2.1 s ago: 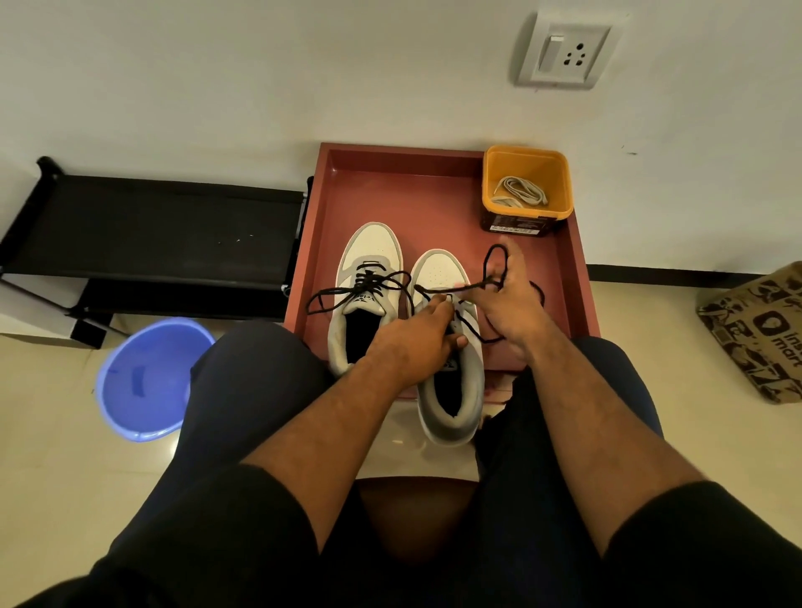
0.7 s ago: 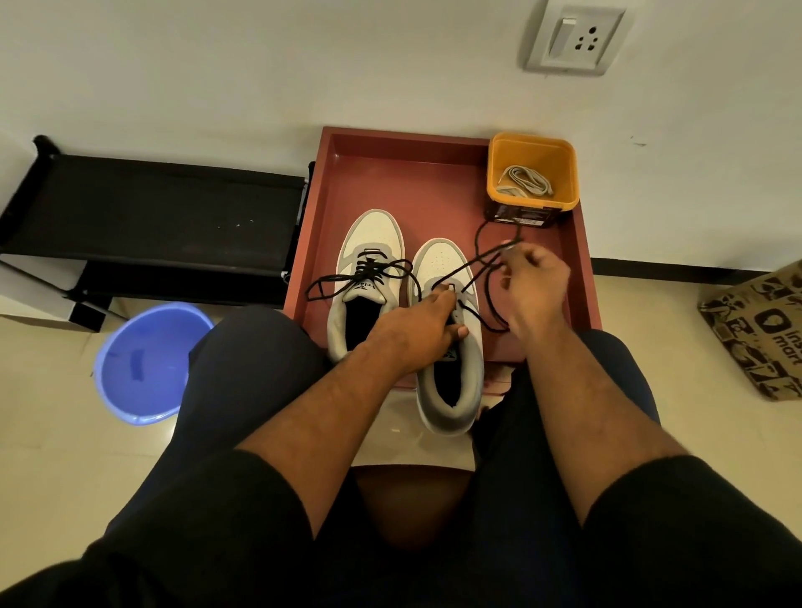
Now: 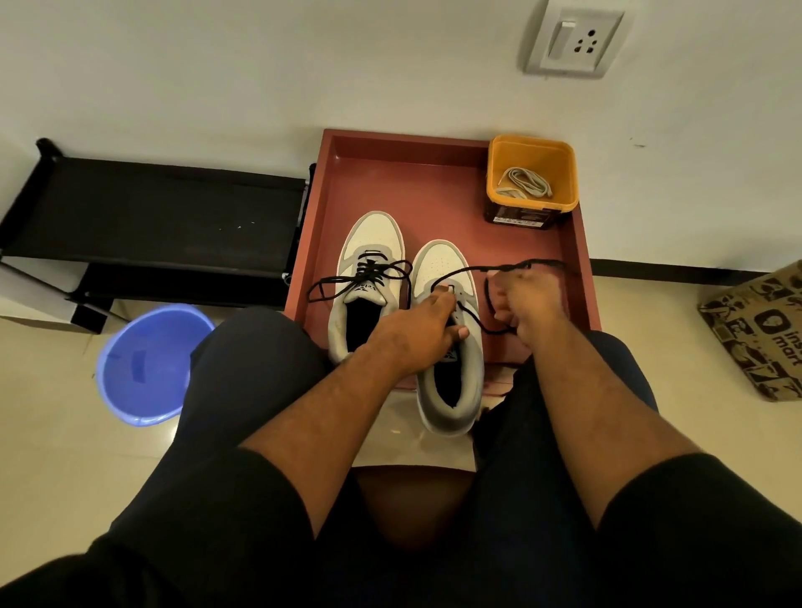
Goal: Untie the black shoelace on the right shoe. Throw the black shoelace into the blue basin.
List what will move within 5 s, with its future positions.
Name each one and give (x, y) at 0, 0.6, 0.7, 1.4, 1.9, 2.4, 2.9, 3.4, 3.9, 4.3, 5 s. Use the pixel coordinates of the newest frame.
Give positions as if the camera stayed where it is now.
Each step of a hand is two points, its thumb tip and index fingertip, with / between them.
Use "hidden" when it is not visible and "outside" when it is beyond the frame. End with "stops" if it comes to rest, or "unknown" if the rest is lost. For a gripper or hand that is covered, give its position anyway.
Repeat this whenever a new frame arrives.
black shoelace: (501, 268) (510, 269) (500, 265) (436, 223) (426, 205) (417, 191) (413, 189) (420, 192) (411, 185) (407, 181) (470, 187)
left hand: (465, 323)/(452, 299) (428, 275)/(426, 279) (419, 253)/(420, 262) (431, 270)/(434, 265) (364, 213)/(358, 211) (397, 237)/(398, 246) (427, 278)/(427, 273) (400, 209)/(400, 212) (440, 279)/(444, 278) (454, 270)/(444, 272) (485, 161)/(485, 162)
right hand: (492, 274)/(498, 281) (456, 295)/(452, 279) (459, 294)/(457, 279) (466, 297)/(470, 313) (467, 298)/(470, 314) (462, 296)/(465, 316) (466, 296)/(468, 313) (468, 290)/(479, 311) (486, 279)/(482, 277) (489, 286)/(482, 284) (479, 173)/(475, 175)

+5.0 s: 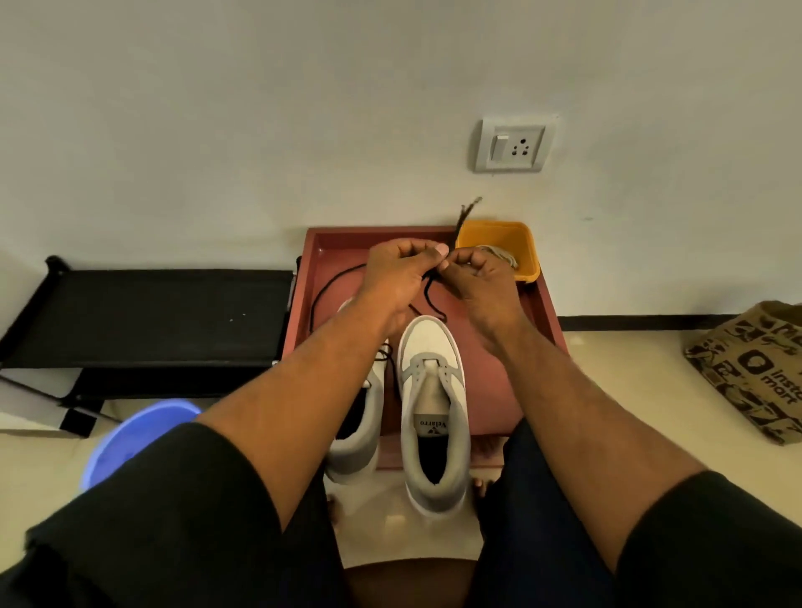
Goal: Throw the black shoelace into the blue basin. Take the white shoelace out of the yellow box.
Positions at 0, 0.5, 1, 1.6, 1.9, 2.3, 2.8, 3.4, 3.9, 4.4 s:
black shoelace: (434, 276) (397, 81) (278, 42) outside outside (56, 489) hidden hidden hidden hidden
white shoelace: (501, 256) (501, 256) (501, 256) (501, 256) (501, 256) (501, 256) (501, 256) (501, 256) (487, 254) (489, 223)
left hand: (444, 254)/(443, 255) (393, 12)/outside outside outside outside outside (165, 346)/(174, 348) (463, 284)/(464, 271) (496, 283)/(468, 241) (491, 263)/(469, 245)
right hand: (440, 263)/(437, 265) (400, 110)/(374, 118) (427, 248)/(437, 252) outside outside (43, 414)/(22, 394) (172, 329)/(160, 327) (515, 258)/(506, 248) (497, 249)/(495, 249) (501, 221)/(496, 217)

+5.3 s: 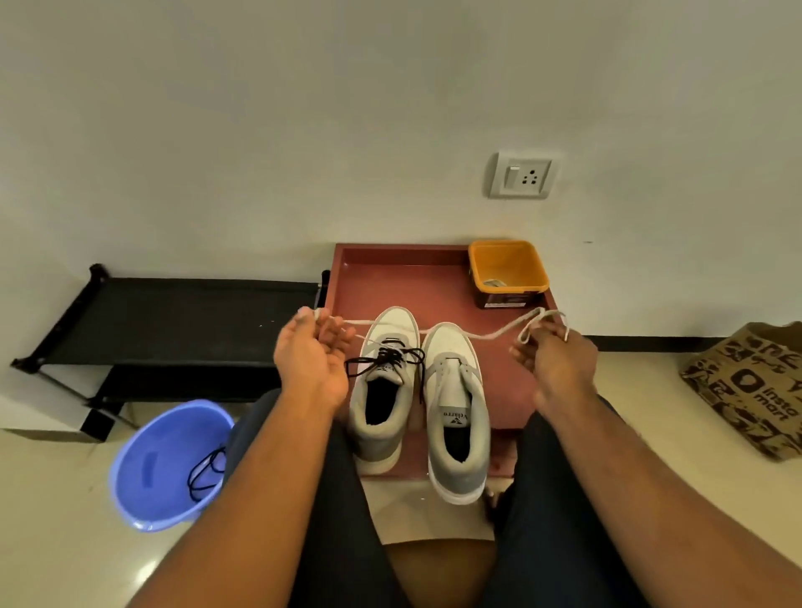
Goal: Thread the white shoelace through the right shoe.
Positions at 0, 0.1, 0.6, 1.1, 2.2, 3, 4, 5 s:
white shoelace: (482, 336) (465, 324) (456, 358) (469, 339) (459, 342) (462, 328) (458, 334) (458, 354)
white and grey sneaker: (454, 407) (454, 407) (454, 407) (454, 407) (458, 403) (458, 401) (459, 402) (450, 367)
left hand: (312, 308)/(323, 309) (310, 294)/(294, 292) (449, 368)/(441, 341) (470, 311)/(461, 336) (455, 371)/(460, 370) (455, 361)/(458, 358) (452, 361)/(450, 361) (434, 422)/(455, 403)
right hand: (534, 328)/(531, 322) (547, 311)/(542, 303) (468, 351)/(464, 352) (500, 328)/(463, 344) (502, 368)/(486, 367) (476, 363)/(479, 345) (477, 374)/(477, 342) (463, 362)/(456, 359)

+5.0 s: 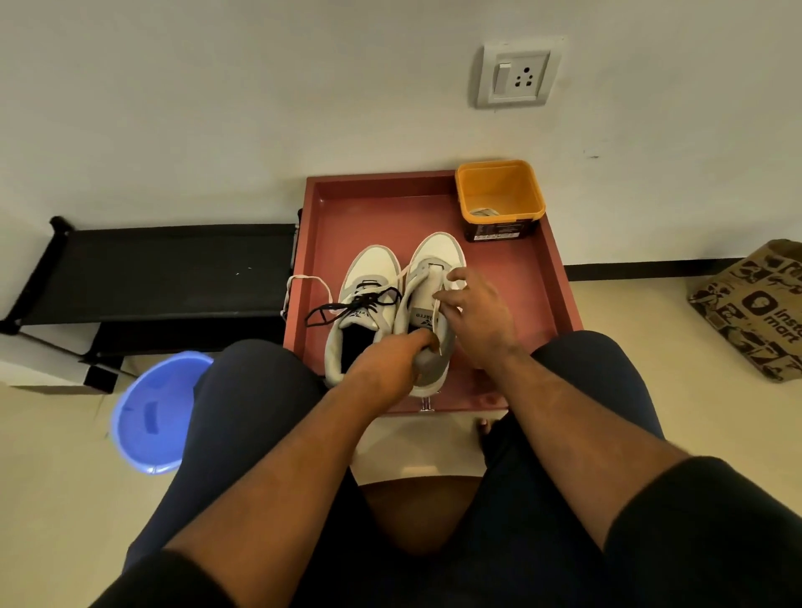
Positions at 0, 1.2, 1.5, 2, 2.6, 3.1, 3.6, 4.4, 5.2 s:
white shoelace: (437, 295) (446, 293) (437, 271) (445, 280) (448, 277) (426, 266) (424, 270) (411, 268) (422, 263)
white and grey sneaker: (429, 310) (431, 299) (432, 293) (437, 298) (444, 305) stops
left hand: (412, 368)/(434, 346) (432, 345)/(415, 308) (431, 351)/(424, 308) (431, 357)/(429, 336) (448, 368)/(448, 348) (393, 278)/(396, 260) (458, 223)/(460, 208) (427, 305)/(423, 319) (420, 264)/(422, 261)
right hand: (443, 302)/(437, 300) (478, 347)/(478, 330) (439, 309)/(451, 292) (471, 331)/(471, 340) (487, 357)/(486, 365) (464, 332)/(461, 306) (422, 290)/(418, 268) (415, 321)/(437, 338) (446, 278)/(443, 273)

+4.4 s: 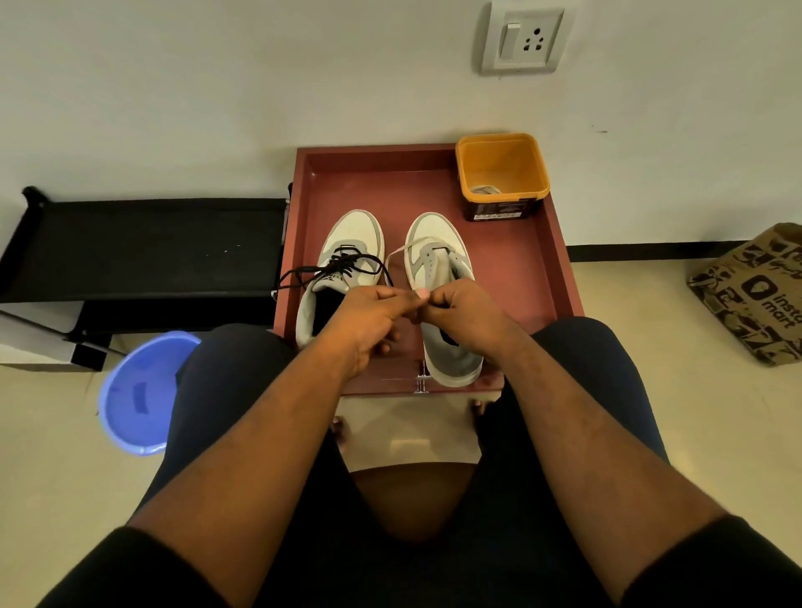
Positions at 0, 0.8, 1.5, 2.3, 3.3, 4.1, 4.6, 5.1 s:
white shoelace: (407, 251) (418, 244) (423, 243) (429, 236) (433, 296) (429, 294) (437, 288) (436, 287)
left hand: (424, 290)/(419, 305) (416, 245)/(419, 242) (426, 253)/(427, 253) (429, 289)/(413, 282) (423, 395)/(411, 389) (420, 375)/(418, 371) (425, 347)/(418, 329) (427, 354)/(421, 346)
right hand: (411, 307)/(433, 326) (444, 260)/(441, 255) (437, 256)/(429, 250) (447, 266)/(438, 263) (456, 356)/(455, 319) (447, 356)/(459, 311) (484, 336)/(477, 324) (490, 344)/(476, 350)

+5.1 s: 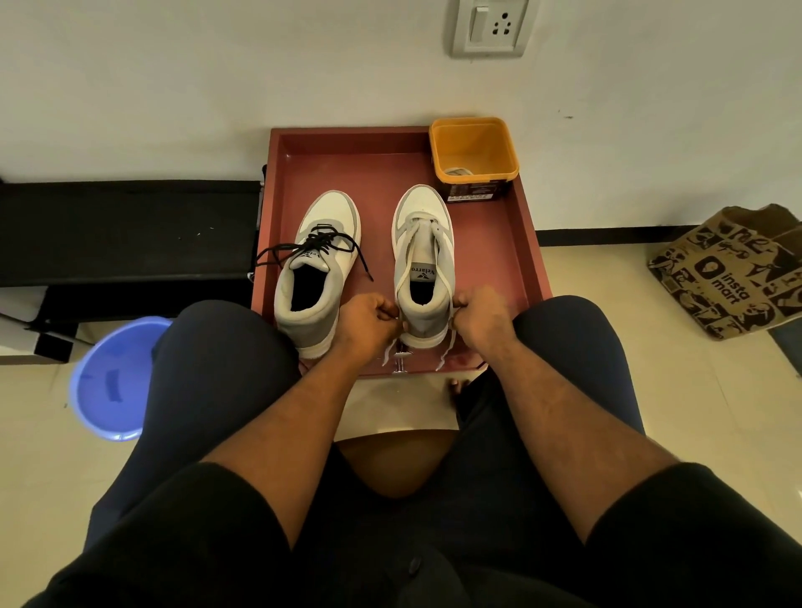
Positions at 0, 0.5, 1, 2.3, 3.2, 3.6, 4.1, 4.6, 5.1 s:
white shoelace: (411, 263) (411, 261) (406, 262) (407, 253) (400, 268) (406, 266) (421, 259) (416, 244) (416, 252)
white and grey sneaker: (424, 265) (424, 265) (424, 265) (410, 260) (405, 276) stops
left hand: (404, 328)/(397, 320) (407, 325)/(401, 329) (399, 345)/(394, 350) (413, 296)/(404, 306) (375, 235)/(374, 218) (380, 238)/(380, 220) (416, 259)/(420, 258) (412, 245)/(411, 235) (405, 238)/(401, 240)
right hand: (463, 317)/(450, 323) (462, 338)/(444, 326) (455, 334)/(438, 326) (432, 288)/(430, 296) (411, 261)/(395, 276) (422, 256)/(417, 257) (427, 252)/(426, 250) (414, 240)/(422, 228) (419, 243)/(418, 257)

